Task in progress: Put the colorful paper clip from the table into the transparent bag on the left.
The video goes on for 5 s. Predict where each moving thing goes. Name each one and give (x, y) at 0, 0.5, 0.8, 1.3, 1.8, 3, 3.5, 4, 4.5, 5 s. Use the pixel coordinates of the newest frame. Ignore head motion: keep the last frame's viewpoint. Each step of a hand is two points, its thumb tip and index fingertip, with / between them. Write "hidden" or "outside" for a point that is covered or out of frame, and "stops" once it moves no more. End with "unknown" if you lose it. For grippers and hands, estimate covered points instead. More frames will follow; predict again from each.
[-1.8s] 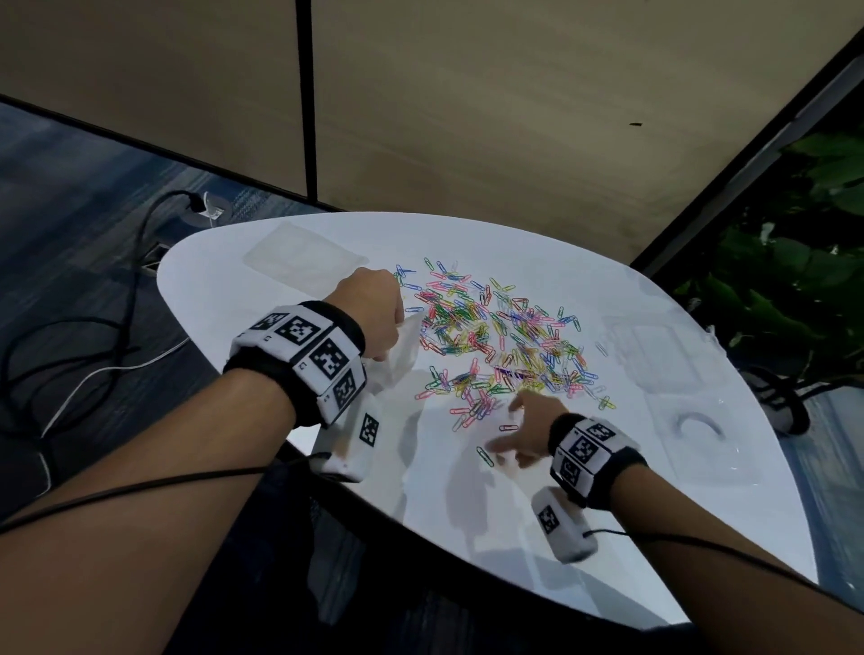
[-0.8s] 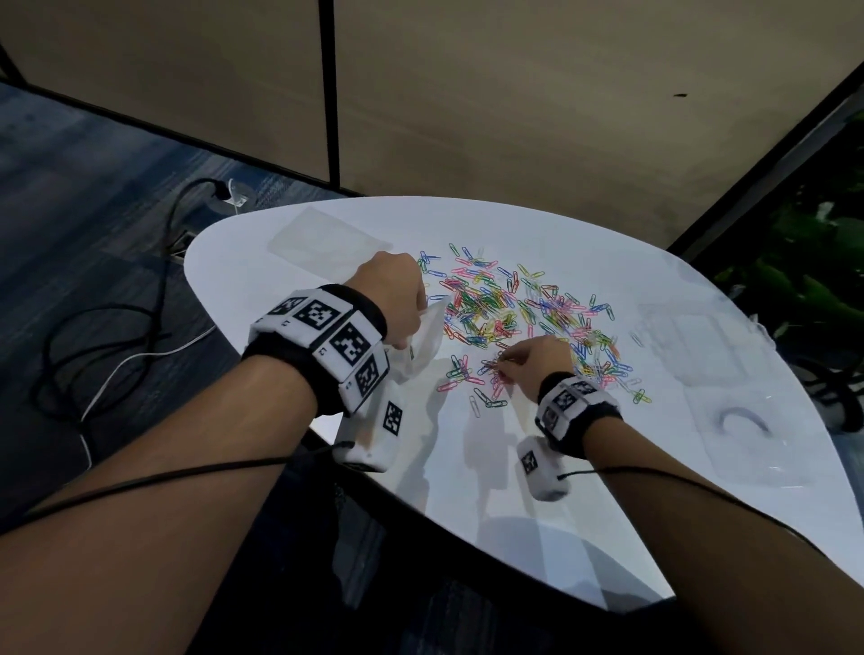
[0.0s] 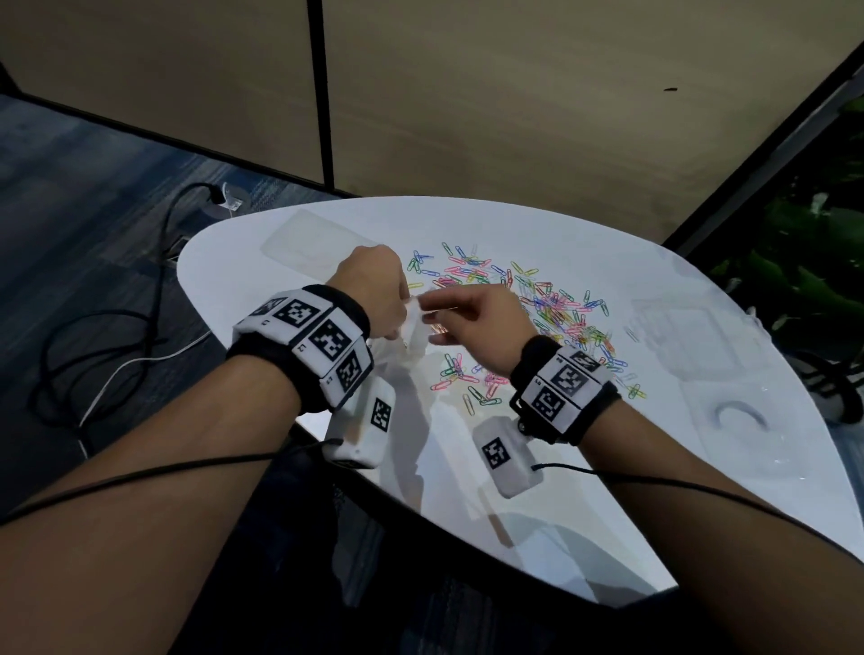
small transparent plastic bag: (404, 340) (405, 340) (412, 342) (417, 344) (406, 363) (409, 340) (416, 343) (422, 348) (414, 347) (413, 340)
bunch of colorful paper clips: hidden hidden (498, 374) (463, 301) hidden hidden hidden hidden hidden hidden
bunch of colorful paper clips: hidden hidden hidden hidden hidden hidden (524, 365) (449, 326) hidden hidden
left hand: (391, 311)/(408, 306) (394, 317)/(403, 306) (399, 314)/(410, 309) (403, 316)/(416, 314) (417, 319)/(428, 317) (386, 313)/(399, 308) (396, 320)/(407, 310) (407, 321)/(416, 322) (407, 316)/(417, 312) (398, 316)/(410, 310)
right hand: (445, 317)/(422, 304) (481, 390)/(465, 360) (506, 370)/(498, 376) (464, 309)/(464, 304) (420, 332)/(414, 329) (500, 405)/(470, 366) (536, 364)/(526, 366) (460, 331)/(454, 320) (488, 328)/(476, 319) (495, 380)/(518, 347)

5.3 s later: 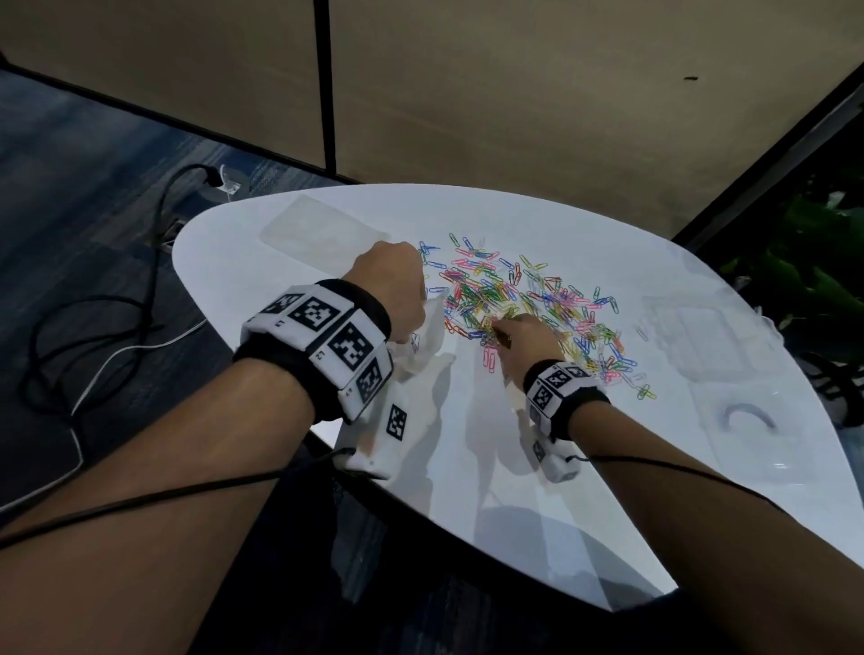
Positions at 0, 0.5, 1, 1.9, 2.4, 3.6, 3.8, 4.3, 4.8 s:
small transparent plastic bag: (421, 340) (424, 339) (424, 359) (419, 335) (421, 337) (407, 330) (406, 328) (410, 328) (424, 335)
bunch of colorful paper clips: hidden hidden hidden hidden hidden hidden hidden (503, 306) (446, 304)
left hand: (410, 308)/(417, 299) (414, 309)/(421, 303) (432, 308)/(434, 290) (402, 296)/(409, 295) (405, 295)/(412, 298) (385, 293)/(399, 293) (384, 292)/(399, 290) (385, 294)/(399, 295) (412, 293)/(418, 294)
right hand: (505, 340)/(497, 327) (508, 306)/(506, 304) (438, 346)/(421, 322) (489, 345)/(478, 322) (505, 321)/(504, 325) (469, 350)/(488, 317) (464, 332)/(456, 293) (502, 307)/(503, 302) (453, 306)/(446, 303)

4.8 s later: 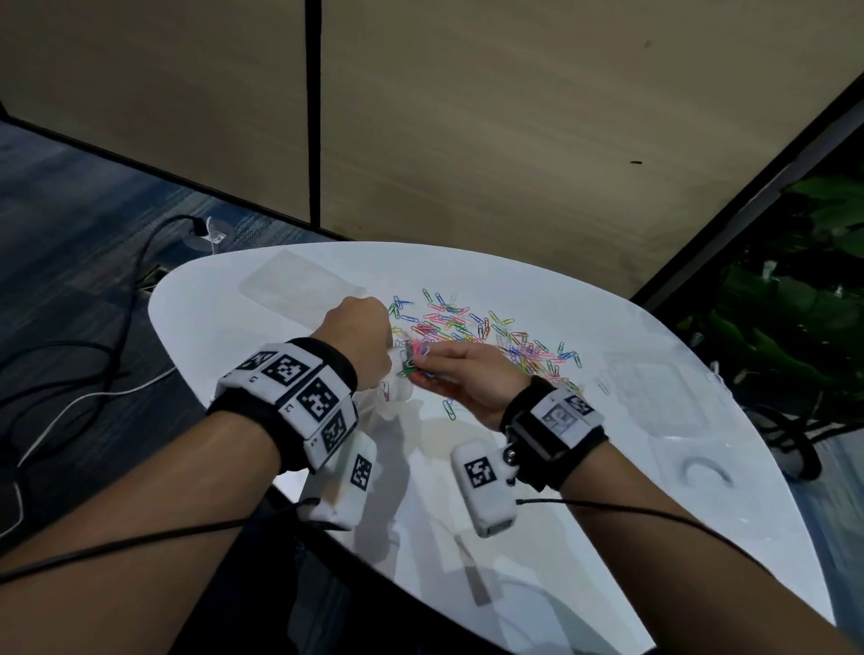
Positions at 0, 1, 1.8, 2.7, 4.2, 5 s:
small transparent plastic bag: (390, 389) (381, 408) (369, 383) (373, 382) (316, 357) (337, 361)
bunch of colorful paper clips: hidden hidden hidden hidden (423, 356) (388, 331)
left hand: (379, 349)/(385, 350) (388, 356)/(401, 351) (343, 351)/(361, 349) (353, 349)/(371, 352) (294, 331)/(313, 319) (318, 339)/(337, 330)
right hand: (418, 362)/(412, 359) (401, 388)/(389, 381) (412, 494)/(392, 445) (467, 360)/(467, 356) (421, 384)/(425, 341) (389, 331)/(387, 323)

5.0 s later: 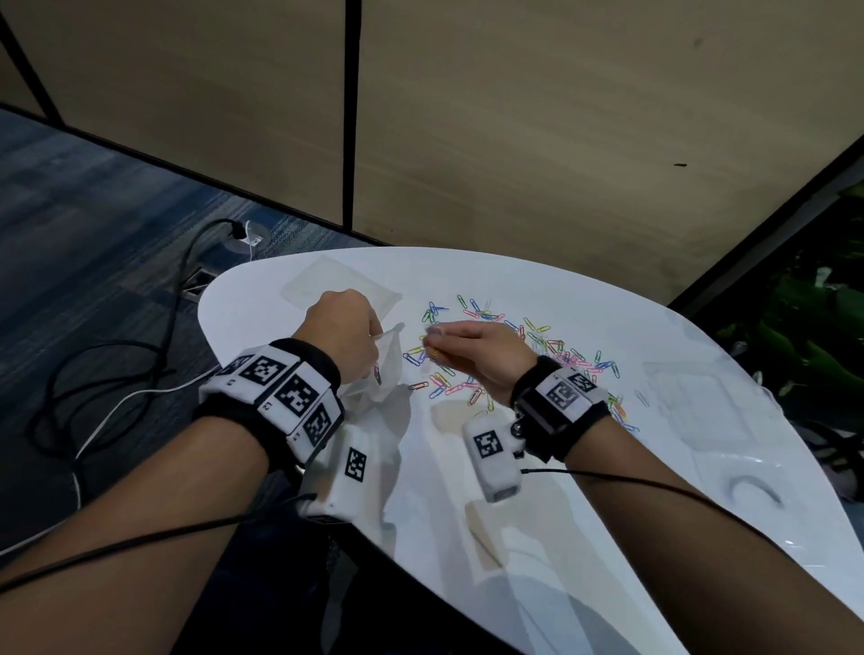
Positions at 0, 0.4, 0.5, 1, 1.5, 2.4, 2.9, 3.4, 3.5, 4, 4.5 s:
small transparent plastic bag: (381, 370) (363, 377) (369, 362) (365, 363) (372, 364) (367, 361) (362, 360) (376, 361) (382, 359) (429, 368) (421, 363)
left hand: (363, 348)/(381, 339) (356, 330)/(372, 326) (348, 327)/(366, 323) (345, 324)/(363, 323) (353, 332)/(369, 327) (344, 326)/(362, 323) (341, 328)/(356, 322) (355, 332)/(372, 330) (362, 333)/(378, 332) (408, 344)/(424, 344) (393, 331)/(408, 328)
right hand: (432, 341)/(429, 332) (399, 335)/(377, 331) (425, 314)/(405, 310) (410, 358)/(410, 336) (461, 390)/(460, 395) (423, 323)/(391, 321) (388, 411)/(393, 373) (495, 420)/(472, 379) (491, 405)/(481, 392) (476, 340)/(471, 334) (486, 323)/(458, 320)

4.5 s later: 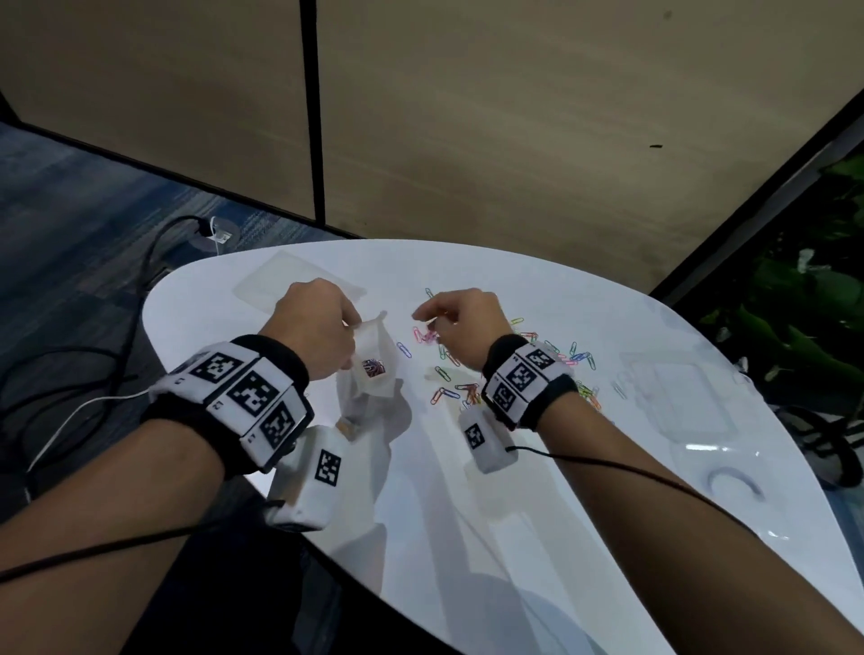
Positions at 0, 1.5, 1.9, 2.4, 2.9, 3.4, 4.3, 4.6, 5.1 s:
small transparent plastic bag: (373, 363) (390, 401) (390, 381) (377, 376) (397, 379) (419, 400) (434, 389) (442, 390) (455, 393)
bunch of colorful paper clips: hidden hidden hidden hidden hidden hidden hidden (550, 407) (489, 358)
left hand: (340, 330)/(358, 326) (400, 355)/(415, 354) (378, 339)/(392, 338) (353, 349)/(367, 335) (377, 354)/(393, 350) (416, 357)/(433, 364) (418, 368)/(433, 358) (425, 363)/(439, 359) (438, 369)/(454, 373)
right hand: (445, 318)/(416, 315) (401, 368)/(391, 360) (439, 347)/(411, 345) (436, 421)/(432, 380) (507, 409)/(504, 414) (451, 358)/(446, 359) (559, 443)/(538, 400) (563, 404)/(550, 405) (492, 371)/(495, 360)

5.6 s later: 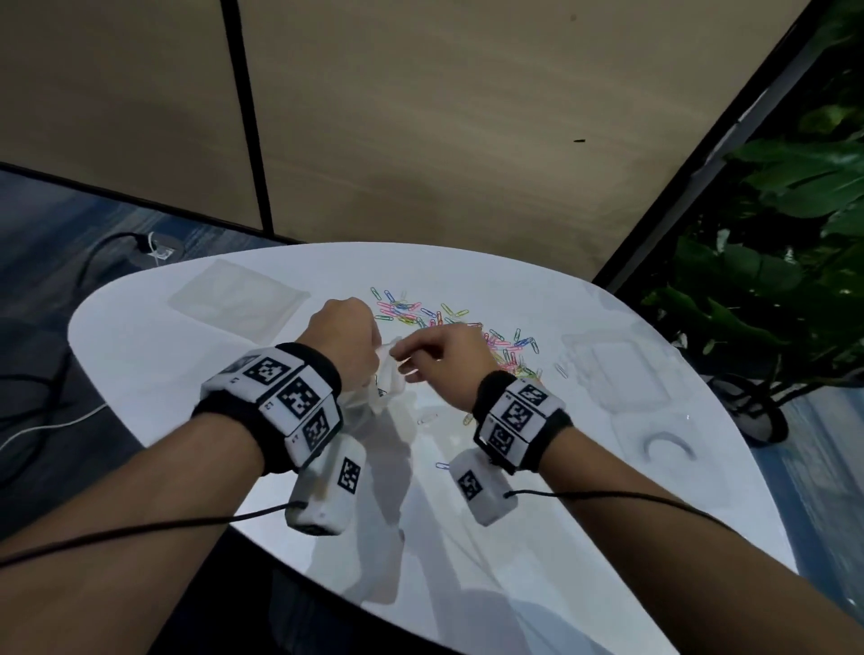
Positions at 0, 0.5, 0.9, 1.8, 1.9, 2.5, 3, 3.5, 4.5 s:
small transparent plastic bag: (378, 386) (370, 380) (385, 384) (424, 384) (423, 386) (406, 382) (399, 383) (412, 395) (408, 373)
bunch of colorful paper clips: hidden hidden hidden hidden hidden (494, 391) (467, 371) (431, 370) hidden
left hand: (367, 351)/(380, 350) (347, 352)/(364, 349) (362, 359)/(384, 360) (410, 358)/(423, 354) (409, 357)/(421, 353) (385, 350)/(400, 350) (382, 354)/(394, 350) (411, 353)/(418, 355) (387, 342)/(399, 339)
right hand: (423, 356)/(395, 356) (483, 455)/(460, 411) (517, 405)/(509, 411) (464, 363)/(449, 353) (493, 389)/(500, 362) (472, 409)/(496, 376) (477, 375)/(471, 381) (437, 366)/(435, 367) (495, 382)/(494, 349)

